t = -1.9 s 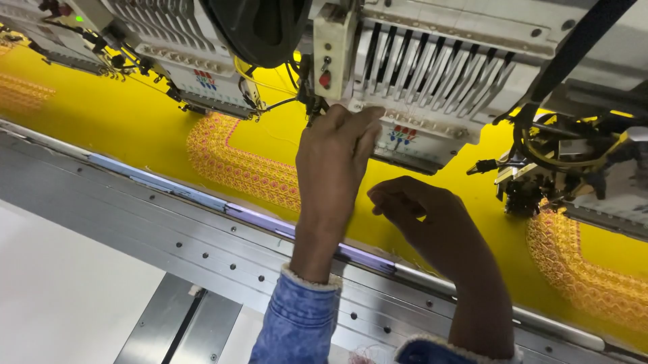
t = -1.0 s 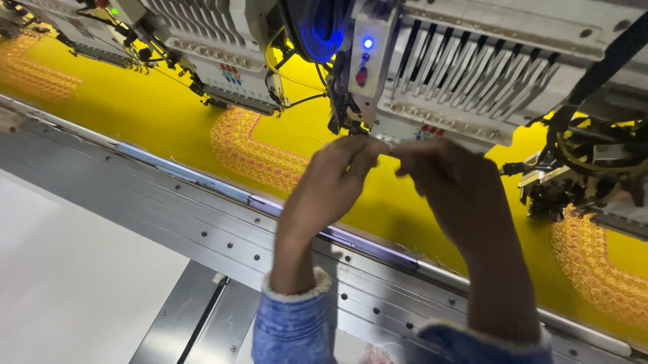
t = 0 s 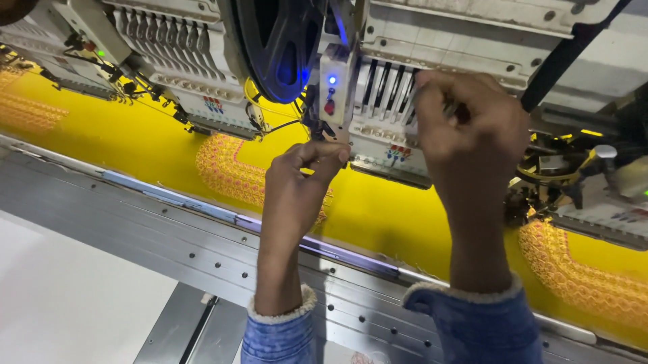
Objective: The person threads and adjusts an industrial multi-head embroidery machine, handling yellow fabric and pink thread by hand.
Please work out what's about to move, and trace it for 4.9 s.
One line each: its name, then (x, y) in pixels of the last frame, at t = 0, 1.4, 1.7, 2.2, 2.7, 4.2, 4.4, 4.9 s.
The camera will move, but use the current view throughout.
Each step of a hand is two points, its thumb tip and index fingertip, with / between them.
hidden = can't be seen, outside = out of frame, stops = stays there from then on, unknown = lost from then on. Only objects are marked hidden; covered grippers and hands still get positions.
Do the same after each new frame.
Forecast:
thin yellow thread: (383, 113) (360, 180) (370, 182) (355, 190) (358, 223) (380, 161) (377, 163) (384, 163)
left hand: (342, 153)/(349, 154) (355, 199)/(358, 191) (361, 195)/(360, 191) (356, 161)/(363, 178) (374, 190)/(385, 188) (372, 148)/(363, 171) (356, 140)/(361, 172) (383, 159)/(381, 178)
right hand: (424, 79)/(417, 94) (366, 211)/(358, 201) (375, 199)/(367, 197) (367, 214)/(350, 217) (349, 263)/(343, 266) (388, 169)/(389, 163) (393, 166)/(393, 161) (390, 171)/(389, 167)

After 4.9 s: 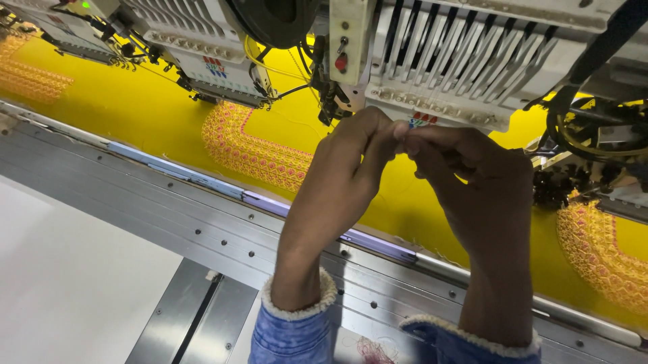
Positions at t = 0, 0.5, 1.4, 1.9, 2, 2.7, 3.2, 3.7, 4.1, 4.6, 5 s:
thin yellow thread: (405, 134) (399, 130) (383, 144) (399, 140) (399, 136) (394, 125) (407, 131) (435, 66) (438, 52) (435, 49) (411, 78)
left hand: (404, 129)/(400, 152) (361, 101)/(375, 131) (376, 144)/(381, 144) (390, 139)/(394, 143) (391, 129)/(388, 153) (367, 104)/(370, 126) (400, 123)/(399, 144) (407, 65)/(424, 32) (407, 51)/(418, 26) (421, 43)/(423, 22) (392, 95)/(386, 76)
right hand: (412, 144)/(411, 139) (424, 136)/(423, 135) (376, 213)/(402, 118) (406, 150)/(399, 143) (413, 140)/(403, 139) (415, 136)/(412, 131) (410, 138)/(411, 137) (448, 79)/(454, 65) (445, 64)/(456, 51) (445, 58)/(451, 42) (438, 84)/(428, 53)

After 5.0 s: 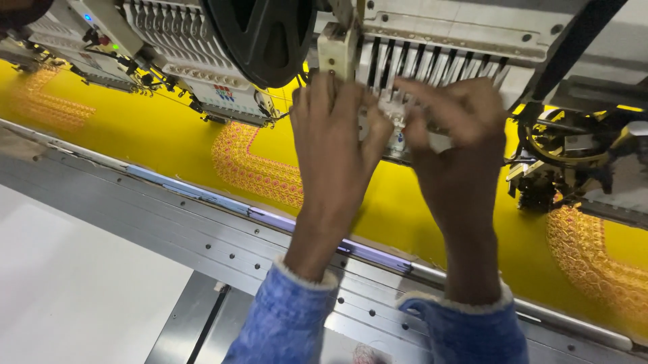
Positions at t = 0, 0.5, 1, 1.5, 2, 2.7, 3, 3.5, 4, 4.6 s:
thin yellow thread: (389, 101) (377, 144) (399, 124) (395, 123) (393, 123) (393, 123) (390, 123) (392, 174) (394, 161) (392, 159)
left hand: (374, 116)/(368, 100) (374, 148)/(386, 150) (392, 132)/(390, 133) (386, 126)/(387, 130) (386, 126)/(376, 149) (384, 125)/(377, 152) (382, 124)/(381, 154) (395, 171)/(394, 174) (383, 165)/(388, 165) (383, 161)/(393, 160)
right hand: (410, 107)/(402, 80) (379, 145)/(386, 149) (410, 121)/(405, 121) (406, 120)/(401, 118) (402, 123)/(397, 117) (404, 123)/(398, 119) (399, 129)/(392, 116) (396, 183)/(393, 177) (402, 144)/(404, 146) (400, 143)/(400, 143)

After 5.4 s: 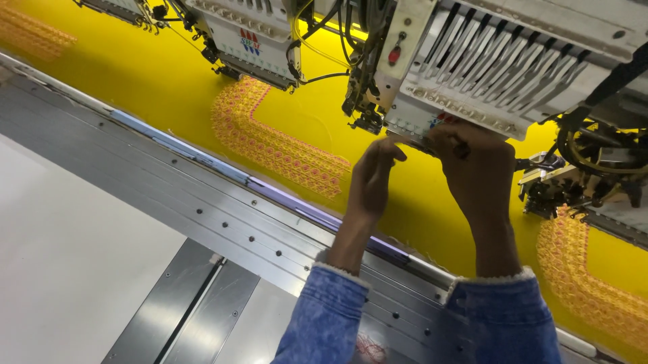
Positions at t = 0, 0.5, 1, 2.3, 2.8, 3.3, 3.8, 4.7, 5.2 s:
thin yellow thread: (413, 143) (361, 149) (416, 145) stops
left hand: (388, 143)/(406, 157) (291, 155)/(320, 168) (402, 152)/(419, 148) (412, 143)/(405, 159) (413, 145)/(403, 158) (406, 142)/(404, 155) (414, 146)/(405, 157) (405, 142)/(414, 151) (413, 145)/(407, 155)
right hand: (432, 128)/(433, 129) (438, 127)/(435, 133) (437, 125)/(432, 127) (416, 139)/(418, 136) (417, 140)/(418, 136) (421, 135)/(419, 132) (417, 138)/(420, 133) (425, 136)/(424, 135) (417, 135)/(423, 137)

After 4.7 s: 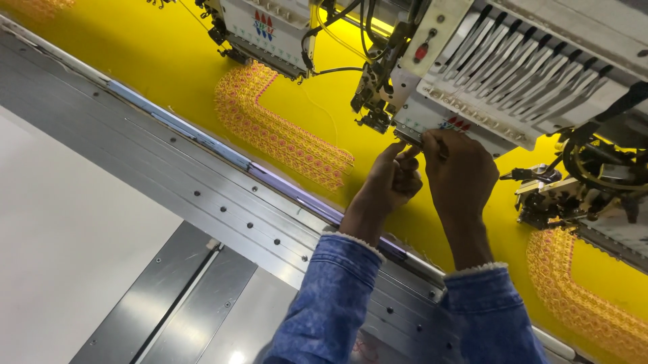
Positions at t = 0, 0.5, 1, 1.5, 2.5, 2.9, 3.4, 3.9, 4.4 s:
thin yellow thread: (418, 145) (414, 144) (414, 146) (399, 173) (409, 185) (392, 183) (399, 163) (402, 162) (406, 161)
left hand: (408, 140)/(415, 150) (415, 144)/(408, 154) (412, 144)/(405, 155) (402, 204)/(393, 206) (405, 190)/(409, 188) (393, 180)/(388, 172) (389, 160)/(395, 171) (388, 156)/(386, 154) (397, 147)/(394, 155)
right hand: (429, 135)/(428, 134) (421, 135)/(427, 136) (419, 144)/(423, 133) (400, 167)/(402, 164) (378, 210)/(392, 153) (405, 196)/(395, 192) (415, 168)/(413, 165) (422, 172)/(423, 171) (424, 171)/(424, 170)

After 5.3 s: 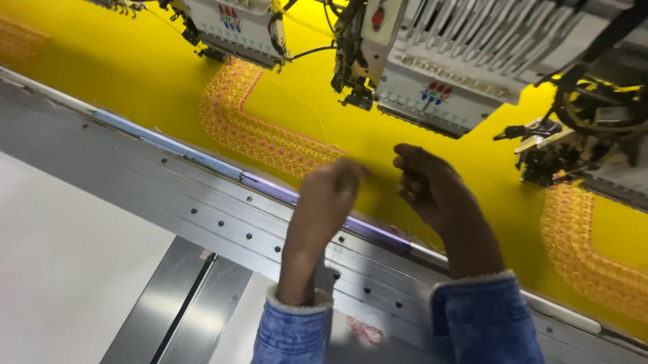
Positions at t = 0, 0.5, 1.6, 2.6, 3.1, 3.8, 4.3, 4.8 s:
thin yellow thread: (391, 154) (402, 172) (408, 180) (424, 180) (410, 160) (396, 147) (392, 137) (389, 142)
left hand: (359, 182)/(368, 178) (391, 194)/(404, 194) outside (422, 152)/(425, 168) (414, 162)/(405, 155) (387, 143)/(393, 143) (388, 136)/(385, 144) (380, 138)/(390, 138)
right hand: (407, 153)/(396, 146) (419, 154)/(411, 144) (417, 189)/(407, 184) (428, 216)/(415, 210) (415, 221)/(425, 159) (401, 157)/(399, 153) (398, 143)/(396, 142) (393, 149)/(394, 144)

